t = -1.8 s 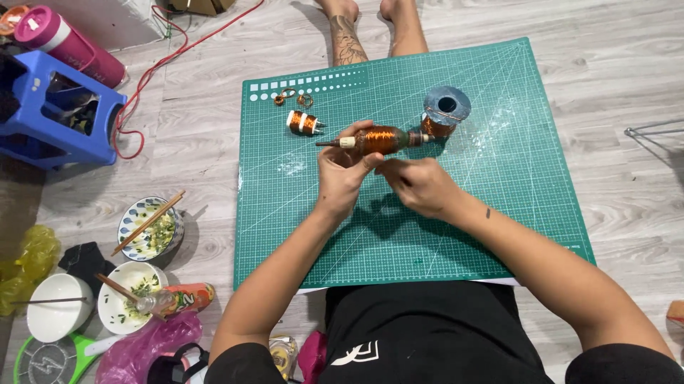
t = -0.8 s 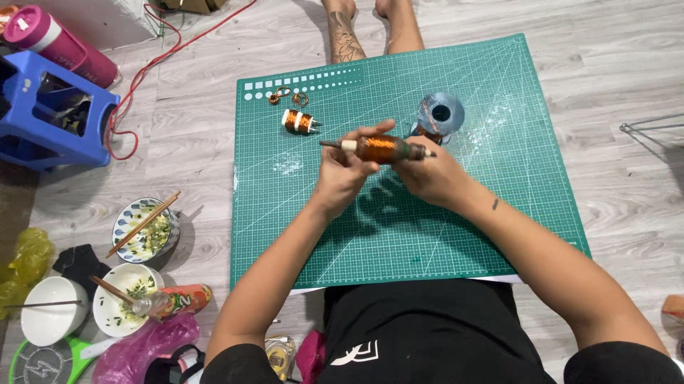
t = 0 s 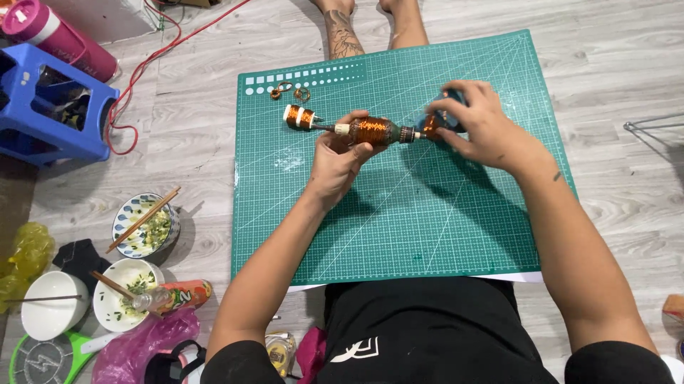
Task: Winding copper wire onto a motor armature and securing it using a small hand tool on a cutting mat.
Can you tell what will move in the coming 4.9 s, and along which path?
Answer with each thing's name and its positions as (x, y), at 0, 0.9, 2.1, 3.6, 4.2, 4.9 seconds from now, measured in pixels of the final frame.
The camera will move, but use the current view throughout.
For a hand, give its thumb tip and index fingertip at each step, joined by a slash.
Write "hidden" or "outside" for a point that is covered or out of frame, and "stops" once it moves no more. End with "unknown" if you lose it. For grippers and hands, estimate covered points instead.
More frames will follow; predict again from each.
motor armature wound with copper wire: (371, 130) (365, 125) (304, 95) (160, 89) (352, 95) (390, 157)
blue spool of copper wire: (440, 117) (474, 113) (471, 114) (482, 113) stops
left hand: (370, 148)/(367, 111) (364, 141)/(360, 108) (304, 106)/(295, 80) (154, 98)/(140, 80) (361, 112)/(344, 78) (391, 172)/(392, 143)
right hand: (442, 133)/(431, 114) (480, 146)/(475, 107) (471, 92)/(502, 119) (492, 66)/(491, 87) (378, 130)/(362, 136) (409, 125)/(404, 125)

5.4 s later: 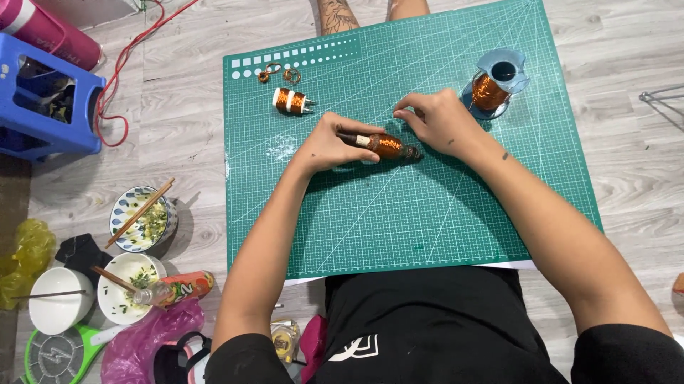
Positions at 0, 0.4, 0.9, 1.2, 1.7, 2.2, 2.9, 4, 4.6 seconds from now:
motor armature wound with copper wire: (385, 146) (382, 149) (382, 150) (381, 150) (385, 151) (358, 113) (379, 133) (364, 120) (376, 126)
left hand: (378, 161)/(381, 130) (373, 165)/(379, 130) (370, 166)/(381, 136) (375, 167)/(378, 135) (377, 166)/(380, 134) (364, 127)/(360, 92) (375, 147)/(378, 118) (360, 131)/(361, 100) (375, 137)/(369, 115)
right hand: (402, 111)/(400, 111) (402, 113)/(399, 110) (402, 112)/(400, 108) (403, 111)/(399, 105) (400, 111)/(397, 107) (391, 125)/(379, 122) (413, 102)/(399, 101) (391, 132)/(384, 135) (397, 142)/(405, 139)

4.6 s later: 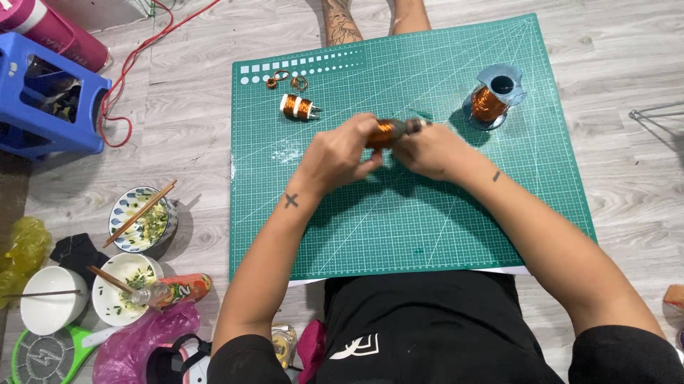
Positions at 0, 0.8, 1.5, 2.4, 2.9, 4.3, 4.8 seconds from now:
motor armature wound with copper wire: (381, 133) (403, 161) (380, 141) (365, 124) (330, 98) (111, 118) (69, 145)
blue spool of copper wire: (493, 98) (482, 104) (442, 112) (431, 118) (429, 124) (474, 108) (552, 67)
left hand: (379, 144)/(375, 123) (398, 169)/(403, 142) (373, 156)/(375, 126) (374, 140)/(373, 106) (339, 109)/(338, 91) (114, 116)/(123, 114) (68, 141)/(84, 135)
right hand: (400, 150)/(407, 148) (414, 115)/(409, 116) (399, 128)/(397, 134) (461, 103)/(439, 101) (451, 108)/(447, 122) (468, 113)/(484, 94) (529, 75)/(567, 53)

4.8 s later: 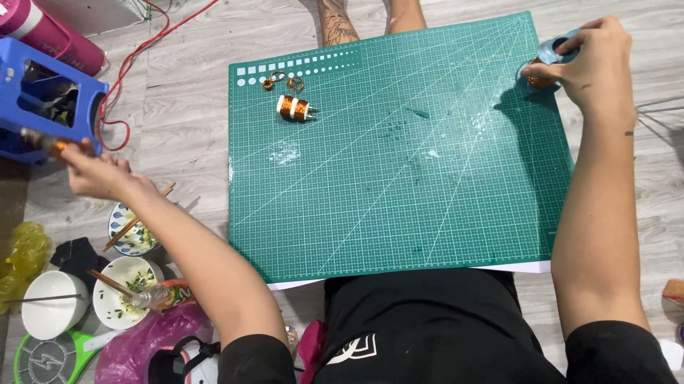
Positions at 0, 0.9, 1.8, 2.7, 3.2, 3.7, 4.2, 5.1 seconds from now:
motor armature wound with copper wire: (64, 149) (365, 104) (420, 172) (385, 151) (395, 173) (384, 138) (369, 128) (348, 118)
blue spool of copper wire: (548, 64) (518, 68) (518, 68) (518, 68) (518, 68) (472, 103) (432, 119) (412, 132)
left hand: (64, 145)/(79, 139) (375, 113)/(367, 84) (405, 176)/(405, 163) (371, 146)/(379, 152) (384, 169)/(392, 171) (371, 140)/(372, 140) (356, 131)/(357, 128) (355, 131)/(351, 100)
right hand: (525, 73)/(564, 50) (387, 140)/(377, 89) (416, 128)/(411, 128) (436, 154)/(416, 152) (418, 153)/(414, 160) (413, 150)/(416, 158) (405, 153)/(405, 158) (407, 137)/(398, 100)

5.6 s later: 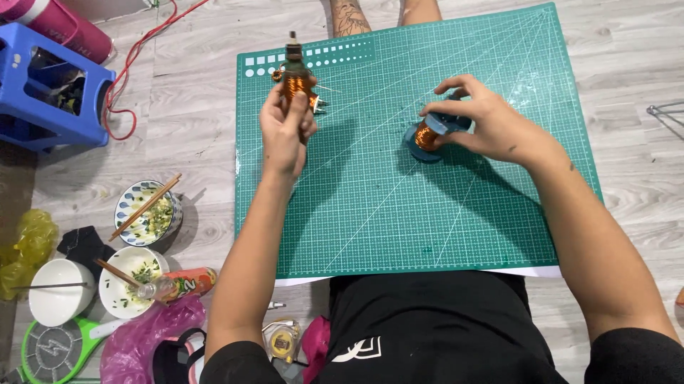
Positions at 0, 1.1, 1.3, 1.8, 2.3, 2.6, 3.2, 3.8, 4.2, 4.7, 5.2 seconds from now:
motor armature wound with copper wire: (296, 87) (258, 76) (257, 76) (248, 77) (247, 77) (246, 78) (236, 75) (76, 54) (42, 67) (81, 21) (158, 6)
blue spool of copper wire: (435, 133) (450, 120) (451, 124) (450, 129) (451, 116) (449, 129) (481, 130) (508, 109) (521, 93) (491, 92) (484, 107)
left hand: (302, 93)/(303, 77) (266, 83)/(262, 72) (267, 83)/(261, 73) (256, 81)/(254, 73) (255, 82)/(252, 75) (254, 82)/(251, 74) (243, 79)/(238, 71) (85, 50)/(86, 48) (46, 67)/(42, 65) (92, 27)/(80, 14) outside
right hand: (439, 138)/(424, 109) (461, 127)/(435, 99) (467, 133)/(440, 103) (451, 118)/(458, 138) (466, 107)/(494, 132) (453, 112)/(467, 138) (473, 110)/(511, 136) (529, 81)/(562, 113) (514, 78)/(553, 100) (504, 82)/(524, 94) (493, 94)/(527, 110)

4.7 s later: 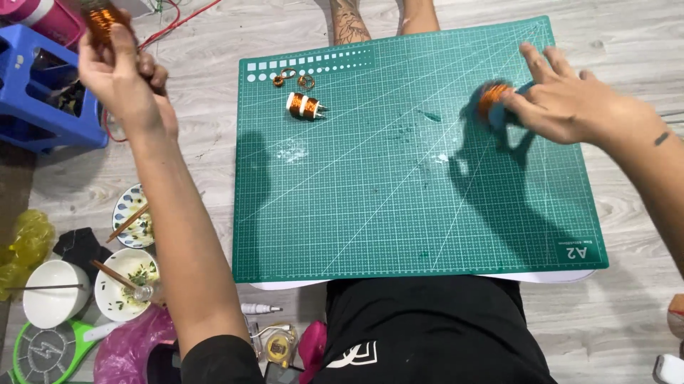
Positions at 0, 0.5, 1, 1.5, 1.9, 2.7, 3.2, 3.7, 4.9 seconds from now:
motor armature wound with copper wire: (104, 20) (181, 9) (254, 43) (328, 77) (389, 105) (440, 184) (436, 193) (415, 183) (407, 167)
blue spool of copper wire: (497, 105) (490, 119) (558, 115) (571, 112) (587, 108) (587, 108) (587, 108) (587, 108) (568, 118)
left hand: (115, 26)/(103, 14) (200, 2)/outside (35, 5)/outside unknown
right hand: (510, 95)/(528, 107) (499, 107)/(531, 123) (567, 80)/(591, 106) (515, 77)/(531, 66) (407, 134)/(386, 88) (449, 158)/(435, 160) (448, 176)/(431, 172) (438, 199)/(429, 191) (444, 160)/(433, 161)

